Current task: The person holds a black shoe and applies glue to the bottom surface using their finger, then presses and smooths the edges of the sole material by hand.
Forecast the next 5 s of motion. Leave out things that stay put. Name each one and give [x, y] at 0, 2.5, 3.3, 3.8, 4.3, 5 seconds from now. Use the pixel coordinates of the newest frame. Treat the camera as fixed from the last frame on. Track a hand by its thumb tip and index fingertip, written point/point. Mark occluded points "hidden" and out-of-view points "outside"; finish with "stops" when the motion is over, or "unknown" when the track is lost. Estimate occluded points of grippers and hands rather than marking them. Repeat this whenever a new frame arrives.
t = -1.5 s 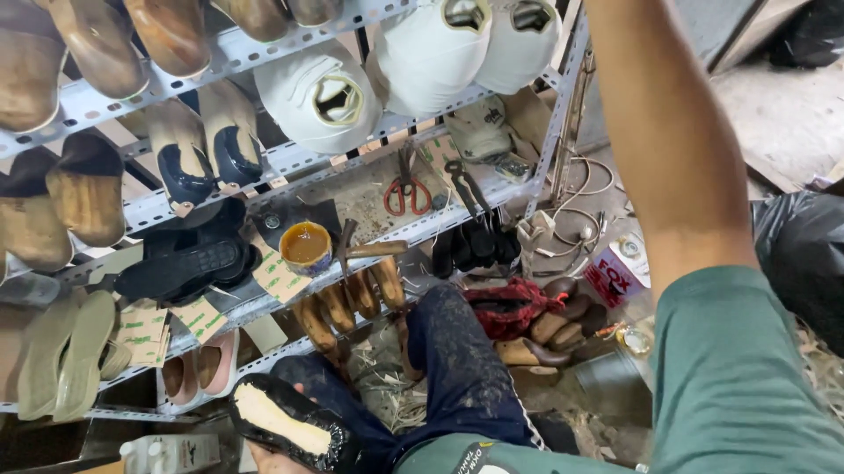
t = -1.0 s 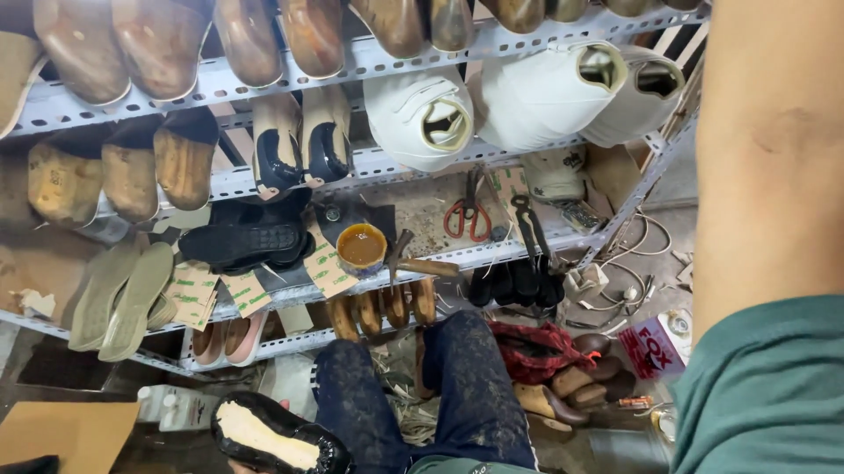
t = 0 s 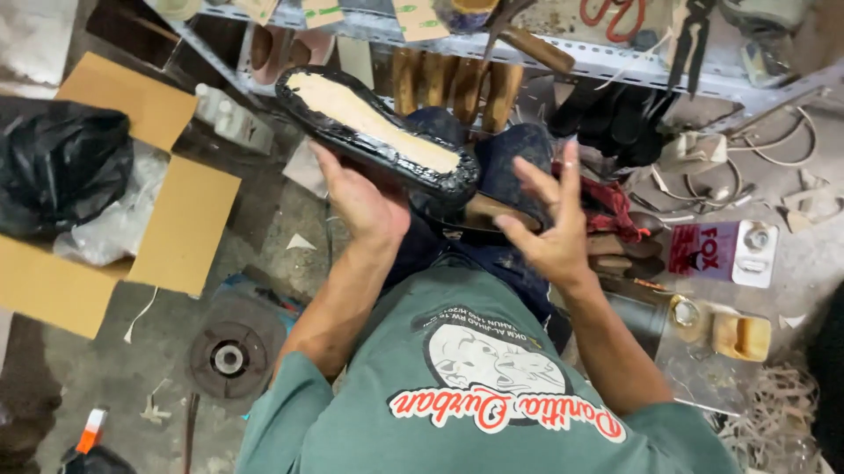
black leather shoe on wooden last: [491, 215] [492, 190] [394, 266] [397, 225] [473, 249] [484, 264]
left hand: [309, 133]/[340, 100] [470, 190]/[476, 160] [366, 239]/[420, 226] [364, 227]/[394, 199] [451, 302]/[455, 227] [456, 317]/[460, 241]

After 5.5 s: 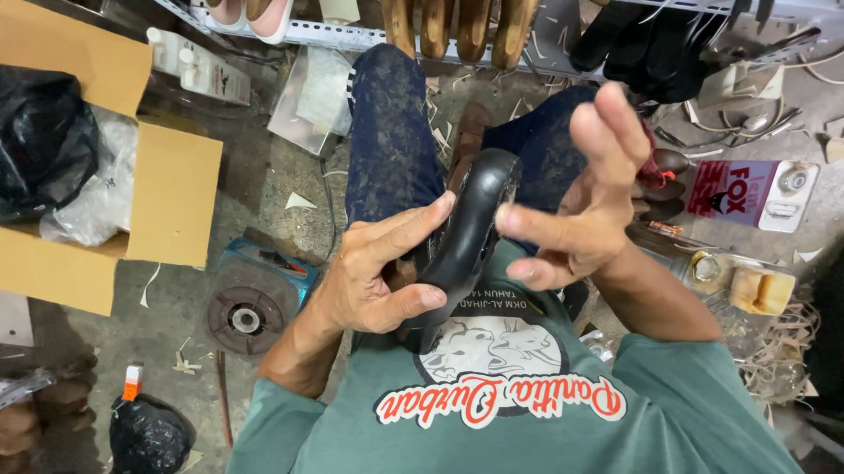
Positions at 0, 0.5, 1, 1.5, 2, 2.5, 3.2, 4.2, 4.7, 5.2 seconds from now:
black leather shoe on wooden last: [462, 244] [458, 242] [458, 241] [458, 240] [447, 238] [435, 238] [432, 237] [446, 240] [413, 199] [388, 204]
left hand: [441, 290]/[442, 205] [439, 282]/[440, 198] [440, 276]/[440, 193] [439, 271]/[438, 190] [432, 265]/[433, 186] [418, 246]/[425, 175] [414, 239]/[424, 172] [429, 252]/[439, 183] [380, 191]/[383, 134] [340, 185]/[345, 147]
right hand: [523, 272]/[502, 213] [503, 278]/[496, 232] [525, 237]/[532, 210] [513, 245]/[495, 179] [495, 270]/[470, 226] [481, 266]/[460, 238] [479, 295]/[455, 266] [508, 258]/[502, 256] [458, 210]/[488, 150] unknown

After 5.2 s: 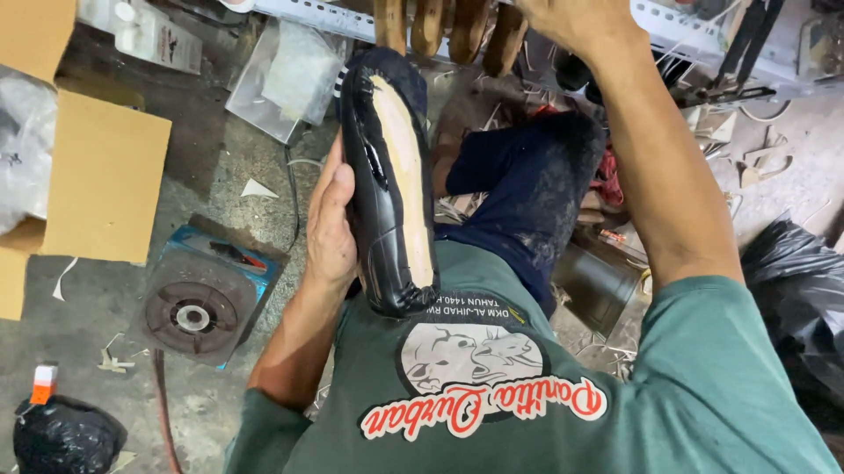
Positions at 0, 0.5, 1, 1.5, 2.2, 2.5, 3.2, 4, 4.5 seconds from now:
black leather shoe on wooden last: [392, 188] [379, 190] [427, 230] [434, 230] [433, 228] [431, 228] [432, 229] [435, 237] [433, 239]
left hand: [341, 164]/[344, 118] [327, 166]/[328, 120] [406, 203]/[406, 133] [416, 209]/[419, 133] [419, 209]/[419, 135] [417, 209]/[417, 136] [415, 211]/[419, 138] [424, 213]/[429, 142] [421, 212]/[429, 143]

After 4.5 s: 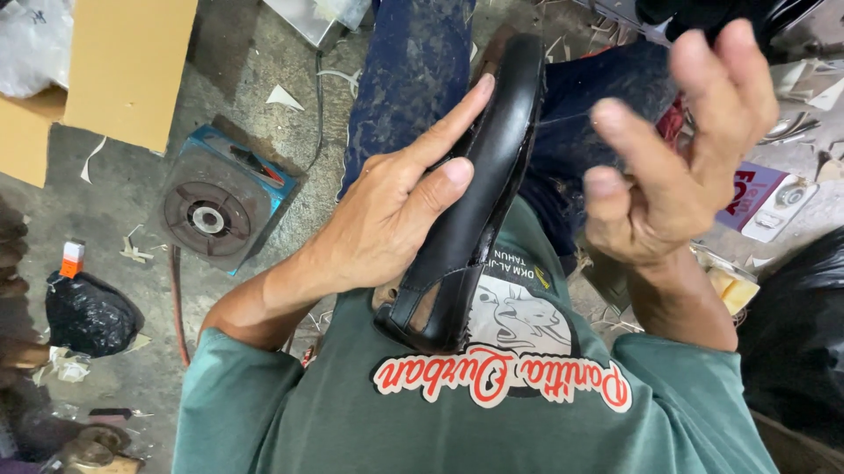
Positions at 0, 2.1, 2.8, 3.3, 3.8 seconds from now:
black leather shoe on wooden last: [471, 200] [422, 95] [518, 140] [532, 159] [521, 155]
left hand: [464, 166]/[487, 84] [374, 92]/[370, 24] [505, 142]/[504, 17] [521, 161]/[530, 38] [514, 156]/[519, 39]
right hand: [597, 184]/[597, 117] outside [524, 294]/[511, 242] [545, 292]/[519, 231] [557, 288]/[537, 208]

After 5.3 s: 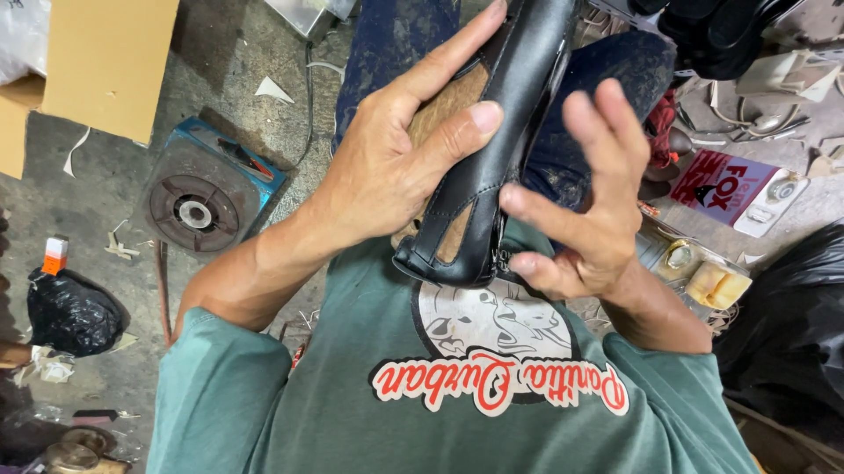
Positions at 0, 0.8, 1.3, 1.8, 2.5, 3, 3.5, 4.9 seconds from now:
black leather shoe on wooden last: [491, 132] [495, 134] [479, 143] [471, 151] [466, 151] [463, 149] [466, 151] [467, 13]
left hand: [490, 115]/[495, 14] [495, 119]/[498, 17] [474, 99]/[480, 37] [467, 98]/[473, 56] [468, 104]/[469, 63] [464, 103]/[467, 58] [467, 110]/[472, 51] [364, 97]/outside
right hand: [523, 260]/[503, 193] [524, 258]/[508, 200] [503, 300]/[495, 250] [500, 283]/[484, 239] [492, 285]/[482, 223] [512, 263]/[494, 197] [506, 286]/[487, 220] [596, 46]/[567, 2]

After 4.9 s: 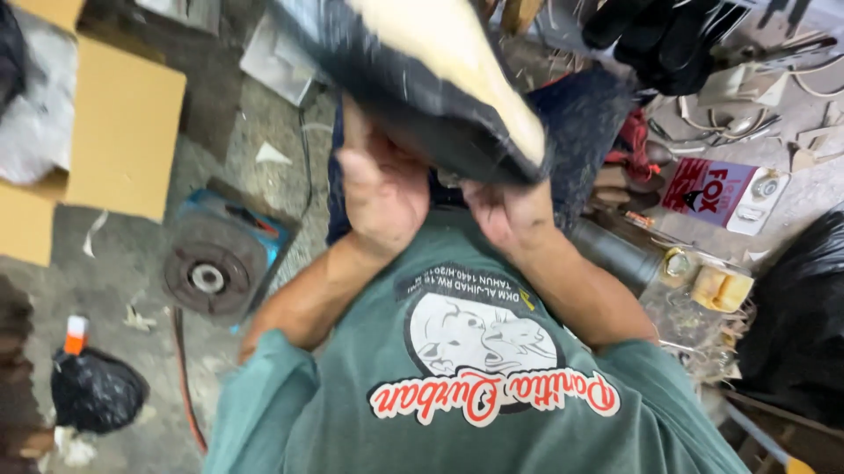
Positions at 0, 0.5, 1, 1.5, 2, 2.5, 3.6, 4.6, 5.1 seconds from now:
black leather shoe on wooden last: [415, 79] [425, 146] [385, 138] [430, 204] [444, 232] [450, 228] [443, 194] [442, 163] [392, 163]
left hand: [339, 153]/[360, 63] [378, 131]/[444, 121] [327, 102]/[394, 84] [385, 221]/[403, 153] [391, 246]/[408, 177] [398, 247]/[412, 173] [398, 198]/[407, 145] [398, 122]/[423, 129] [349, 104]/[377, 117]

